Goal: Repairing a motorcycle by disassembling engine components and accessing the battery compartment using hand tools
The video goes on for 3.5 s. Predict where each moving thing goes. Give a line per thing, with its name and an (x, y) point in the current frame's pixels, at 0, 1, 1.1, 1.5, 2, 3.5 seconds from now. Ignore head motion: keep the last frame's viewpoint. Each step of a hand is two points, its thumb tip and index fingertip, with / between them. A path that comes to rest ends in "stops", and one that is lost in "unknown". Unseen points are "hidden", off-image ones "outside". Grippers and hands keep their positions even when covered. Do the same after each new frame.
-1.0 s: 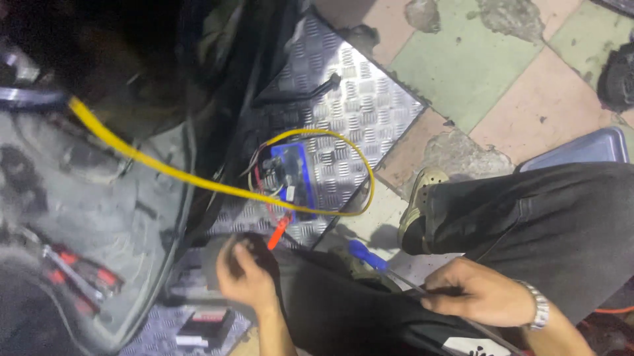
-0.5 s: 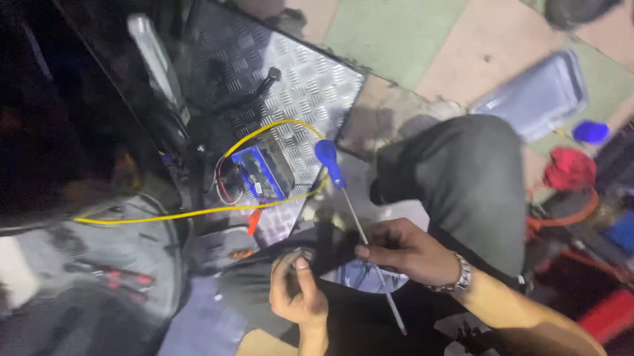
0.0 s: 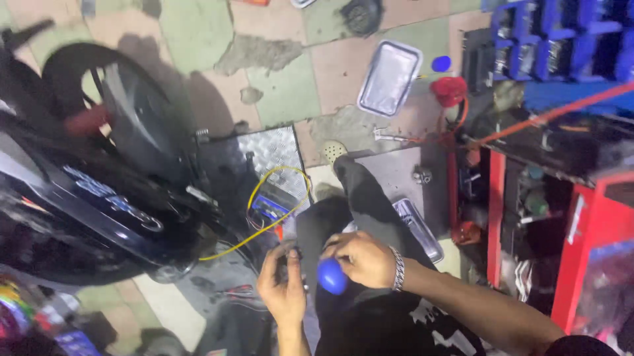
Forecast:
blue-handled screwdriver: (332, 272) (542, 254) (545, 228) (579, 208) (597, 188) (577, 189)
left hand: (291, 252)/(293, 246) (551, 193)/(559, 188) (589, 178)/(593, 175) outside outside outside
right hand: (328, 264)/(325, 266) (522, 236)/(518, 227) (527, 214)/(527, 203) (563, 172)/(560, 168) (583, 159)/(584, 150) (573, 164)/(562, 160)

